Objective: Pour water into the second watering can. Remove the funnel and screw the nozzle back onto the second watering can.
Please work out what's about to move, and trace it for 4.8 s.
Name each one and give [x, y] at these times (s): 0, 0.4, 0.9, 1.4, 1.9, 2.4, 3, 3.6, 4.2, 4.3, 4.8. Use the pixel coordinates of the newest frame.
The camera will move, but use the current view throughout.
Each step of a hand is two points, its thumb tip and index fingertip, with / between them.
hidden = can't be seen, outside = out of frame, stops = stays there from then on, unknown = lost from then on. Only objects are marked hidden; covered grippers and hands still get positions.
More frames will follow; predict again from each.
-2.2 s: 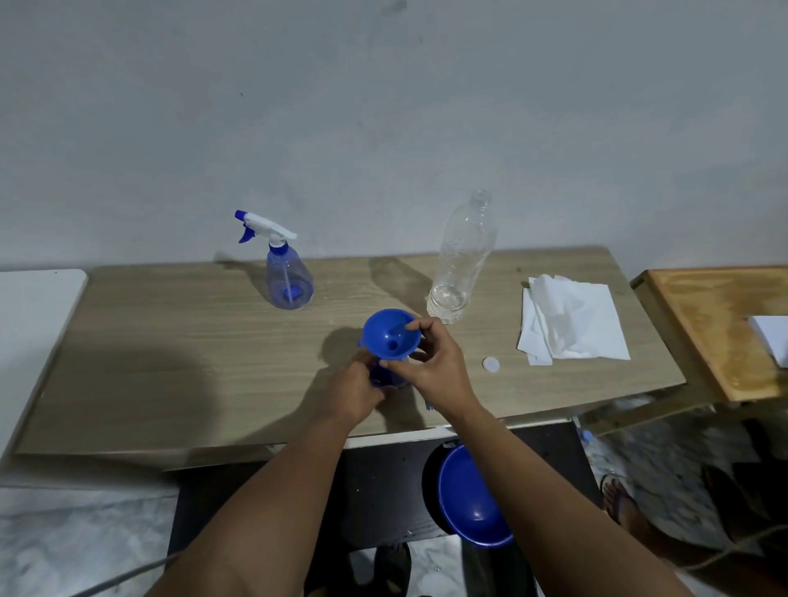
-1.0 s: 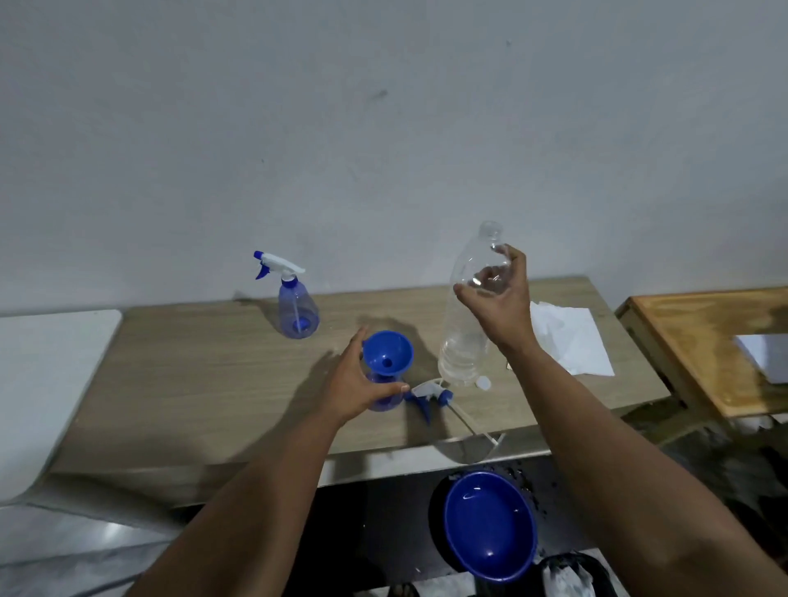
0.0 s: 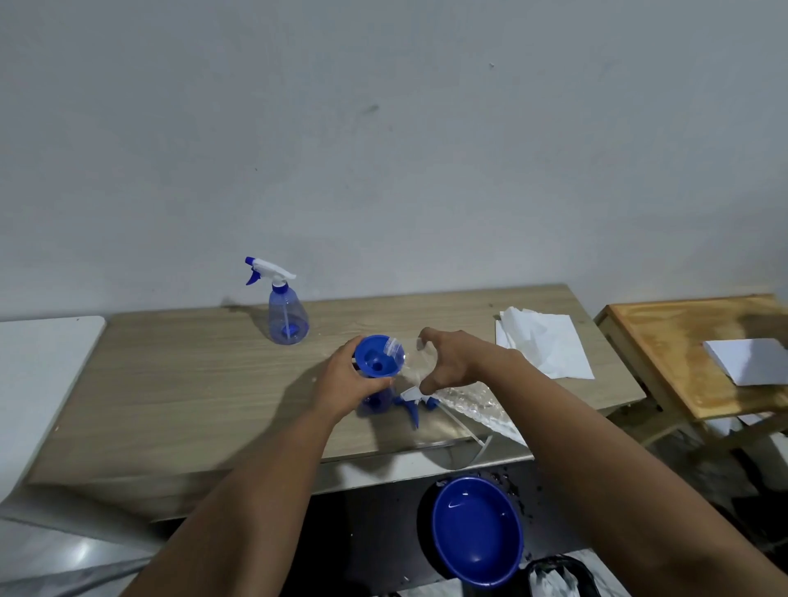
blue funnel: [378, 357] [378, 357] [378, 357] [378, 357] [378, 357] [378, 357] [370, 357] [364, 359] [394, 341] [403, 338] [376, 354]
clear plastic water bottle: [463, 390] [458, 387] [456, 388] [463, 390] [441, 295] [429, 296] stops
left hand: [395, 384]/[384, 345] [394, 384]/[379, 344] [394, 386]/[380, 345] [389, 396]/[352, 348] [386, 401]/[375, 384] [379, 402]/[373, 384] [374, 400]/[370, 388] [366, 400]/[372, 396] [375, 405]/[377, 381] [375, 406]/[375, 380] [369, 411]/[368, 382]
right hand: [424, 390]/[420, 349] [423, 391]/[421, 350] [423, 393]/[422, 350] [433, 371]/[437, 325] [426, 286]/[459, 252] [415, 306]/[457, 272] [369, 386]/[374, 337] [373, 388]/[371, 348] [394, 368]/[397, 329] [400, 361]/[412, 325] [367, 373]/[385, 352]

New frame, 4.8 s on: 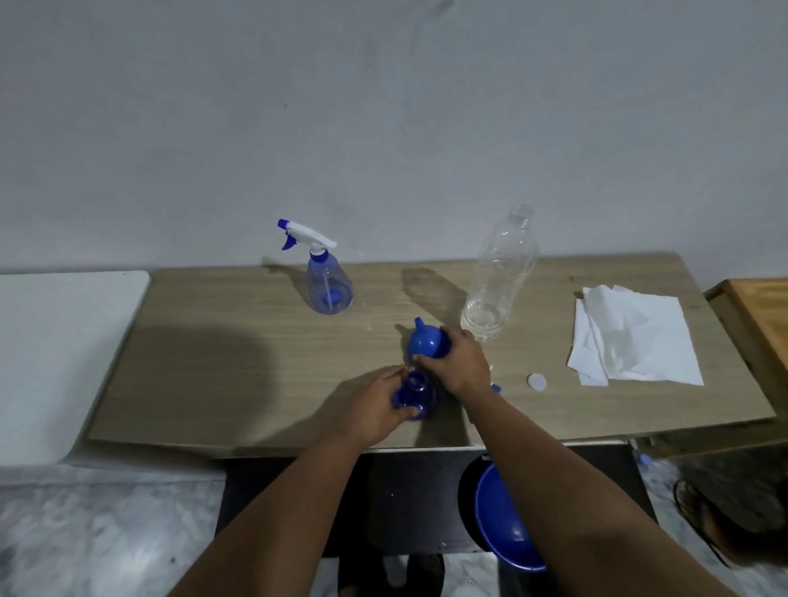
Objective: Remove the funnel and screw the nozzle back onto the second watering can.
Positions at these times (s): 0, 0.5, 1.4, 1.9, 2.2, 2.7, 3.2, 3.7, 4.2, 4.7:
white and blue spray nozzle: [469, 390] [469, 387] [425, 336] [419, 377] [418, 371] [427, 364] [428, 370] [422, 367] stops
left hand: [416, 411]/[415, 374] [417, 414]/[414, 383] [423, 412]/[418, 380] [416, 414]/[410, 403] [408, 416]/[411, 394] [413, 413]/[417, 386] [416, 414]/[420, 394] [418, 413]/[418, 383] [412, 410]/[414, 385] [406, 408]/[413, 387]
right hand: [415, 359]/[438, 334] [483, 394]/[490, 383] [422, 357]/[426, 340] [415, 392]/[420, 370] [406, 393]/[425, 381] [415, 401]/[429, 374] [405, 386]/[426, 368] [403, 389]/[430, 366] [409, 388]/[420, 374] [403, 387]/[423, 368]

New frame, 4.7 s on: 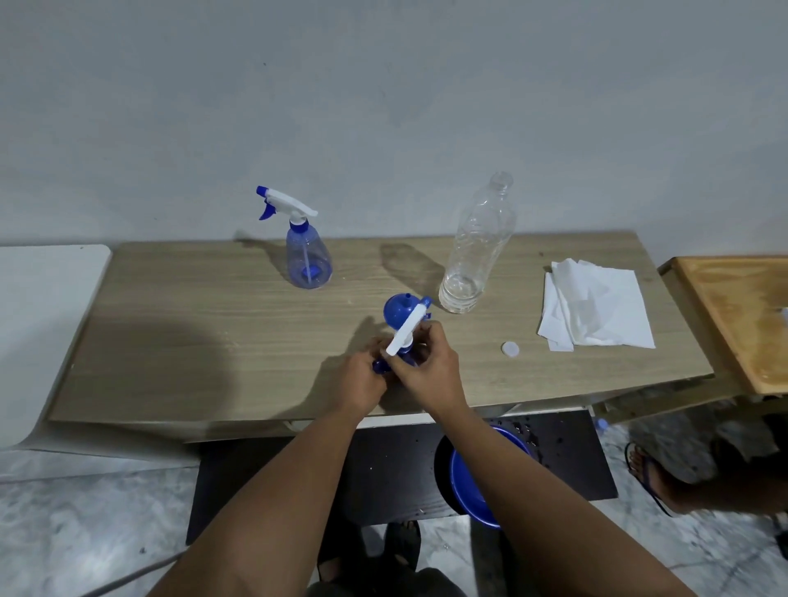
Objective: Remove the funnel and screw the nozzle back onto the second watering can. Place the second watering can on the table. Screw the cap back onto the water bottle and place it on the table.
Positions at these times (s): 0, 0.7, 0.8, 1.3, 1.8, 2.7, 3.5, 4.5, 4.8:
round blue spray bottle body: [388, 363] [401, 382] [402, 388] [365, 442] [367, 442] [260, 323] [231, 275] [237, 270] [237, 270]
white and blue spray nozzle: [408, 327] [430, 337] [425, 341] [314, 366] [303, 372] [222, 245] [209, 227] [198, 231] [198, 231]
left hand: [390, 375]/[396, 355] [405, 398]/[403, 381] [406, 416]/[397, 392] [265, 391]/[235, 351] [261, 408]/[215, 369] [282, 352]/[255, 312] [218, 289]/[217, 262] [496, 280]/[445, 214] [516, 254]/[464, 200]
right hand: [388, 353]/[406, 334] [405, 344]/[426, 320] [407, 353]/[409, 338] [306, 386]/[311, 393] [293, 398]/[304, 397] [204, 263]/[207, 261] [215, 256]/[215, 236] [513, 356]/[515, 333] [516, 347]/[511, 345]

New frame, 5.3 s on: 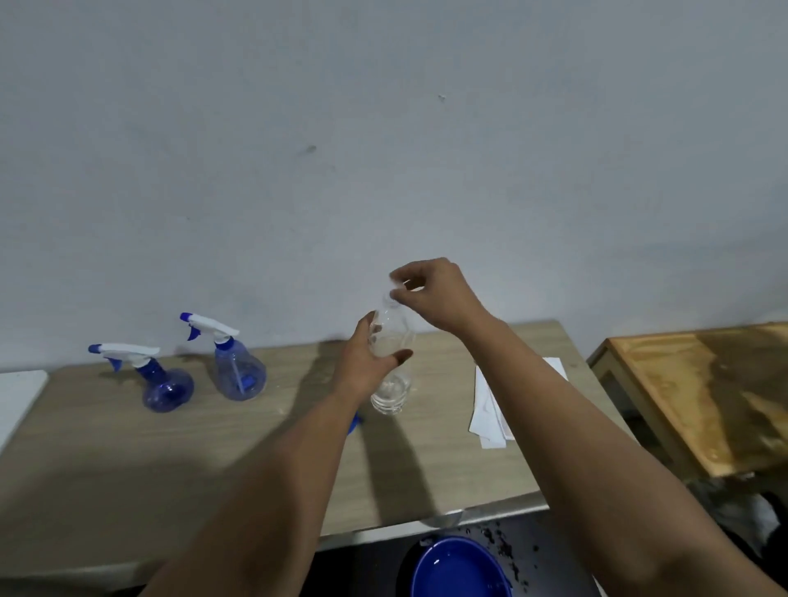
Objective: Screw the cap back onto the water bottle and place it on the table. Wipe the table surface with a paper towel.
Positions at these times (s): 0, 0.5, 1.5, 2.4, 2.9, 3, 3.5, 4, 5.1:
blue funnel: [355, 422] [355, 422] [355, 422] [334, 362] [329, 354] stops
clear plastic water bottle: [392, 350] [392, 352] [391, 354] [367, 304] [360, 302] stops
small white bottle cap: [398, 283] [397, 292] [392, 300] [364, 255] stops
left hand: [413, 353]/[376, 314] [412, 354]/[373, 316] [400, 392]/[351, 334] [338, 374]/[325, 352] [333, 368]/[314, 345] [340, 378]/[328, 358] [545, 432]/[552, 404] [529, 412]/[527, 401] [539, 413]/[534, 403]
right hand: [396, 294]/[394, 279] [373, 300]/[395, 293] [376, 344]/[414, 315] [354, 346]/[383, 317] [354, 354]/[399, 321] [379, 360]/[417, 331] [587, 417]/[606, 404] [583, 439]/[593, 428] [580, 453]/[581, 445]

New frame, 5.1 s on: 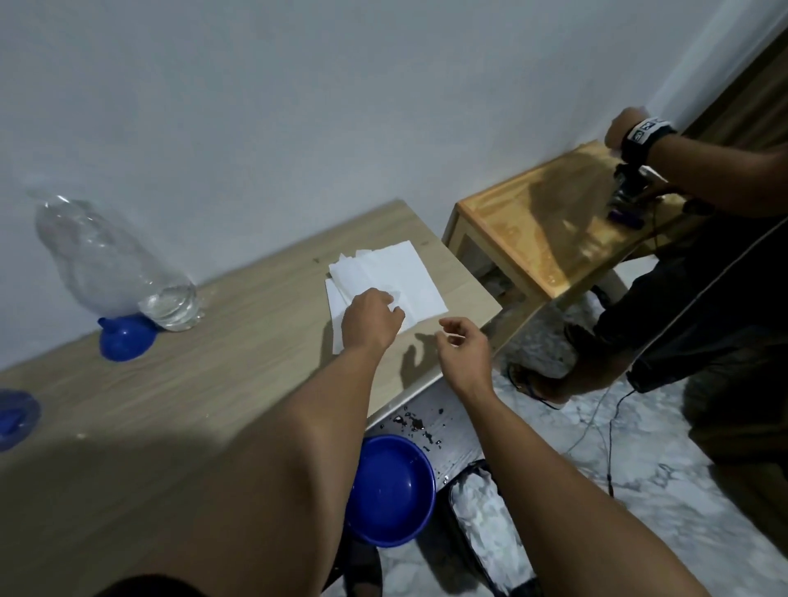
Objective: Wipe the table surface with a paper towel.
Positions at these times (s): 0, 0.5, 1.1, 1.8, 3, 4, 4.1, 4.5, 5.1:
white paper towel: [368, 286] [351, 286] [138, 289] outside outside outside outside [53, 494] [158, 411]
left hand: [394, 307]/[389, 298] [324, 246]/[323, 250] outside/[11, 313] outside outside outside outside outside [114, 438]/[85, 415]
right hand: [439, 332]/[440, 323] [386, 287]/[382, 302] [163, 313]/[164, 316] outside outside outside outside [8, 519]/[13, 459] [142, 419]/[139, 373]

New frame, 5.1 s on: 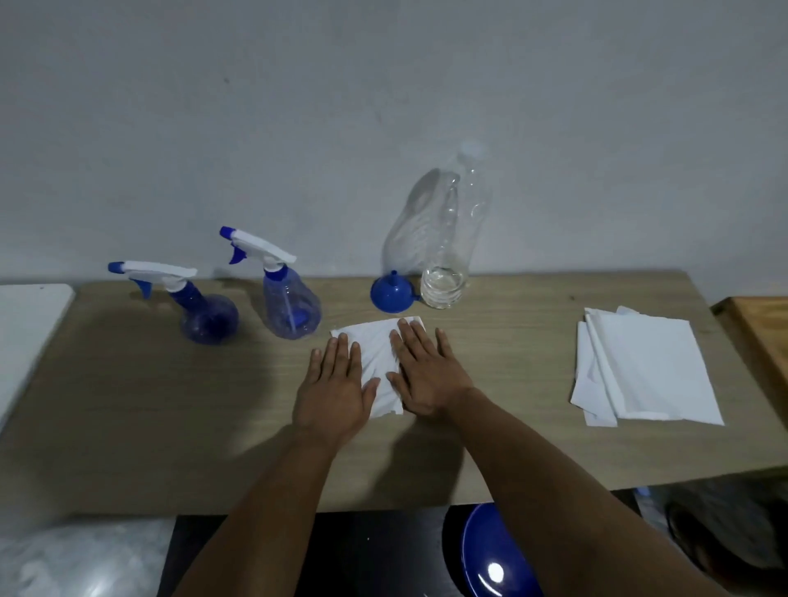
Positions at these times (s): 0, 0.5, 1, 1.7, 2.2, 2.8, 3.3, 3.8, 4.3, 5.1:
white paper towel: [379, 364] [458, 356] [477, 359] [443, 412] [280, 410] [95, 409] [65, 422] [116, 490] [406, 471] [494, 345]
left hand: [373, 376]/[352, 343] [448, 370]/[429, 333] [474, 377]/[465, 342] [435, 433]/[430, 388] [262, 429]/[267, 386] [75, 428]/[72, 386] [42, 446]/[44, 400] [81, 522]/[103, 457] [390, 496]/[388, 443] [488, 353]/[477, 319]
right hand: [390, 371]/[397, 329] [480, 368]/[481, 330] [485, 370]/[496, 335] [455, 430]/[476, 395] [284, 427]/[316, 384] [99, 427]/[133, 367] [78, 426]/[101, 380] [142, 496]/[159, 442] [426, 498]/[438, 447] [508, 342]/[513, 311]

